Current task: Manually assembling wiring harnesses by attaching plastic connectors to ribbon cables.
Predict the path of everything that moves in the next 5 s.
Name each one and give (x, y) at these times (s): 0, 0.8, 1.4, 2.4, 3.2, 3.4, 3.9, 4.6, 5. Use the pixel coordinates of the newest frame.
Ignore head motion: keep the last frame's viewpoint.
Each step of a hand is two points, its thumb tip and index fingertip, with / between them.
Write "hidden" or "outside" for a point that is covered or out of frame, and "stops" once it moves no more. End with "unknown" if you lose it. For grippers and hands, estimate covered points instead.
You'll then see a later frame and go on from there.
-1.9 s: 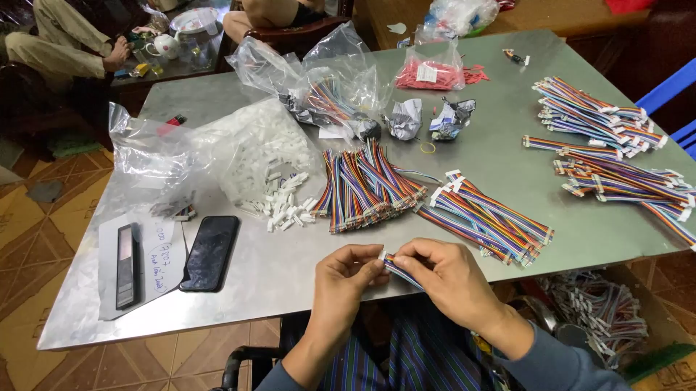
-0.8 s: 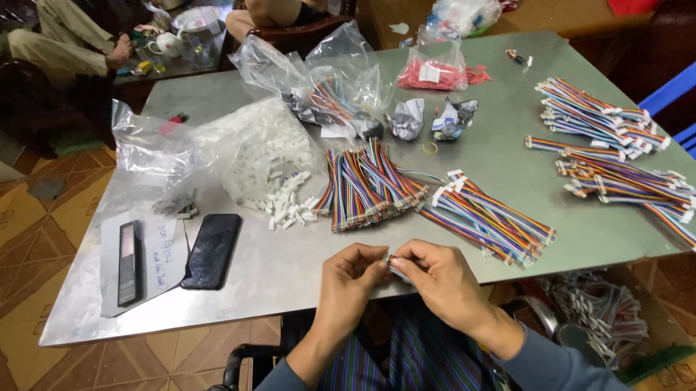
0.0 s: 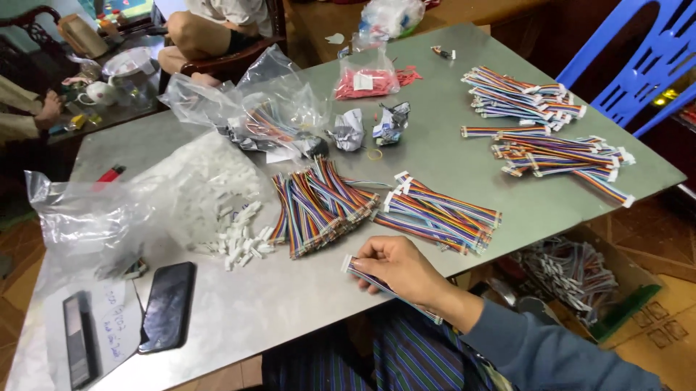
rainbow ribbon cable with white connectors: (391, 291) (342, 278) (380, 317) (376, 315) (382, 316) (382, 315) (418, 226) hidden hidden
split rainbow ribbon cable: hidden hidden hidden hidden hidden hidden hidden (328, 147) (334, 235)
left hand: (380, 359)/(376, 350) (329, 265)/(329, 288) (328, 268)/(326, 291) (325, 264)/(319, 290) (333, 275)/(333, 287) (331, 272)/(330, 289) (340, 271)/(341, 275) (330, 269)/(332, 276) (319, 264)/(328, 259)
right hand: (353, 264)/(354, 268) (340, 286)/(341, 289) (339, 290)/(348, 298) (341, 297)/(348, 308) (345, 287)/(355, 294) (344, 290)/(348, 294) (379, 195)/(386, 198) (353, 158)/(352, 161) (347, 267)/(342, 252)

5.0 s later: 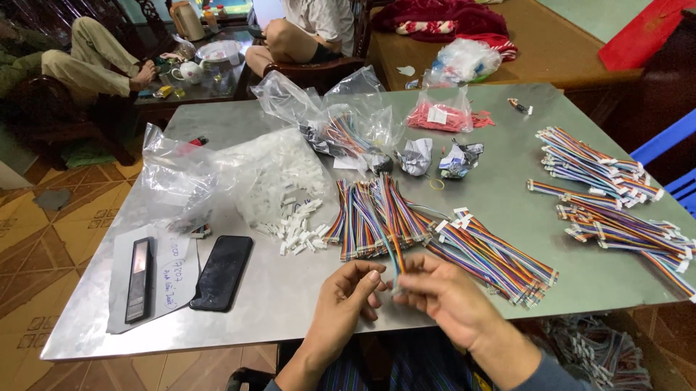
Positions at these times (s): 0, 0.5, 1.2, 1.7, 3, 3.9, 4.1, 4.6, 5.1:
split rainbow ribbon cable: (394, 250) (416, 273) (404, 266) (403, 270) (425, 277) (416, 347) (417, 344) (433, 349) (441, 320)
left hand: (377, 273)/(384, 271) (393, 305)/(390, 311) (393, 311)/(395, 320) (397, 313)/(396, 317) (407, 328)/(400, 335) (397, 300)/(394, 308) (398, 302)/(394, 306) (401, 305)/(397, 313) (356, 277)/(350, 259)
right hand: (399, 284)/(398, 268) (396, 296)/(395, 301) (397, 303)/(407, 315) (395, 306)/(404, 315) (402, 289)/(419, 299) (390, 315)/(408, 325) (391, 314)/(410, 324) (397, 321)/(419, 327) (402, 295)/(404, 297)

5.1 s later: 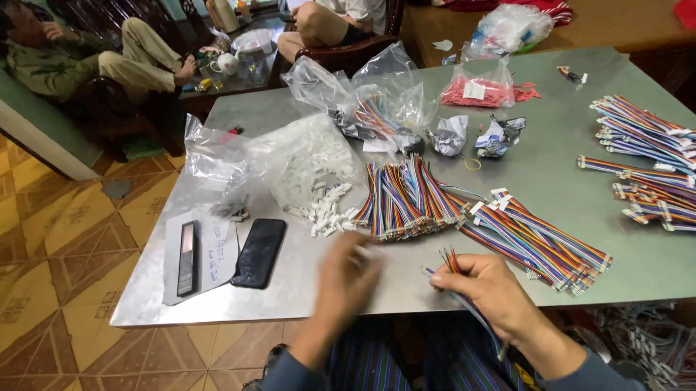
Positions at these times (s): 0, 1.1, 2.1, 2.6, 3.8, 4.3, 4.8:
split rainbow ribbon cable: (472, 305) (447, 269) (443, 273) (443, 274) (444, 272) stops
small white plastic connector: (368, 252) (418, 270) stops
left hand: (384, 260)/(378, 242) (416, 270)/(417, 268) (416, 268)/(421, 259) (417, 268)/(422, 259) (419, 274)/(424, 260) stops
right hand: (431, 279)/(433, 281) (436, 277)/(431, 278) (431, 280)/(440, 297) (430, 282)/(433, 295) (431, 282)/(459, 296) (429, 278)/(448, 295) (431, 275)/(448, 292)

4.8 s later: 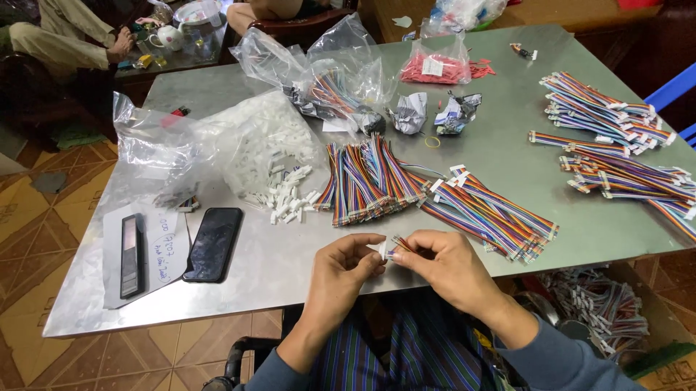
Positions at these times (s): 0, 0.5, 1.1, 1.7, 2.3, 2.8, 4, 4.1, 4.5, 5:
split rainbow ribbon cable: (401, 248) (438, 273) (432, 252) (406, 228) (424, 250) (418, 288) (421, 245) (420, 246) (411, 249) (407, 251)
small white plastic connector: (383, 250) (361, 242) (355, 245) (355, 245) (355, 245) (355, 245) (355, 245) (354, 245) (369, 248) (378, 250)
left hand: (381, 254)/(385, 239) (355, 246)/(367, 232) (422, 300)/(417, 304) (402, 276)/(398, 284) (419, 301)/(404, 307) (396, 267)/(391, 265) (354, 258)/(348, 239) (358, 252)/(355, 233) (371, 248)/(372, 244) (377, 250)/(380, 240)
right hand: (394, 254)/(411, 270) (400, 243)/(398, 249) (435, 217)/(424, 219) (389, 268)/(387, 264) (409, 242)/(407, 241) (395, 261)/(411, 267) (403, 254)/(410, 264) (399, 256)/(411, 266) (395, 256)/(399, 266) (393, 259)/(400, 271)

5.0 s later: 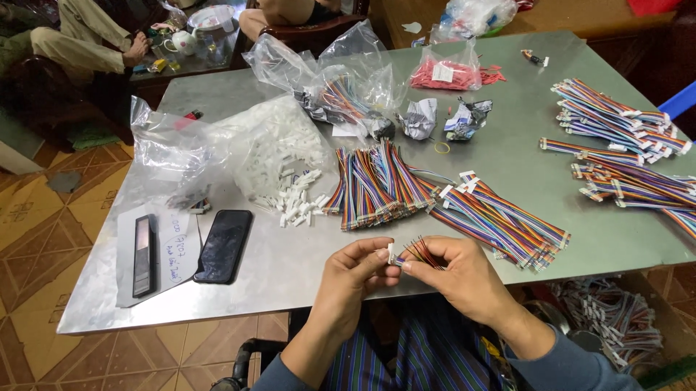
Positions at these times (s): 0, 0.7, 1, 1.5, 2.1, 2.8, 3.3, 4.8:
left hand: (389, 253)/(391, 244) (396, 265)/(399, 250) (394, 266)/(399, 252) (391, 260)/(396, 249) (393, 260)/(398, 248) (391, 259)/(396, 247) (391, 261)/(396, 248) (397, 253)/(396, 266)
right hand: (405, 262)/(412, 274) (408, 266)/(437, 277) (406, 269)/(420, 278) (404, 263)/(417, 276) (401, 267)/(417, 278) (400, 267)/(413, 278) (398, 266)/(401, 275) (398, 265)/(407, 273)

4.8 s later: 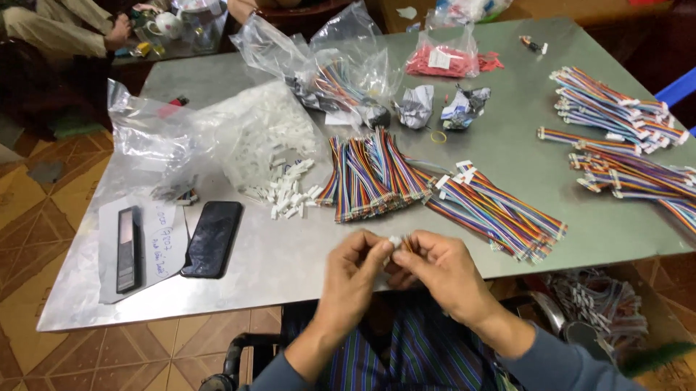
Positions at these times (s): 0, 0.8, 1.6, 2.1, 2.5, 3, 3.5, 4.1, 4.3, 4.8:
split rainbow ribbon cable: (403, 248) (386, 227) (423, 256) (407, 299) (412, 300) (426, 289) (440, 307) (439, 306) (437, 306) (448, 307)
small white plastic connector: (394, 242) (370, 167) (418, 201) (369, 256) (370, 267) (378, 254) (383, 249) (386, 252) stops
left hand: (391, 244)/(390, 258) (405, 274)/(399, 291) (434, 312)/(403, 318) (388, 256)/(388, 255) (390, 261)/(380, 269) (388, 257)/(384, 246) (379, 249)/(383, 241) (381, 250)/(386, 245) (382, 250)/(387, 245) (389, 255)/(391, 249)
right hand: (392, 256)/(401, 265) (387, 265)/(396, 272) (425, 221)/(425, 226) (387, 269)/(399, 277) (392, 273)/(396, 281) (397, 251)/(398, 259) (402, 254)/(400, 261) (399, 257)/(401, 268) (399, 257)/(403, 269) (403, 259)/(411, 270)

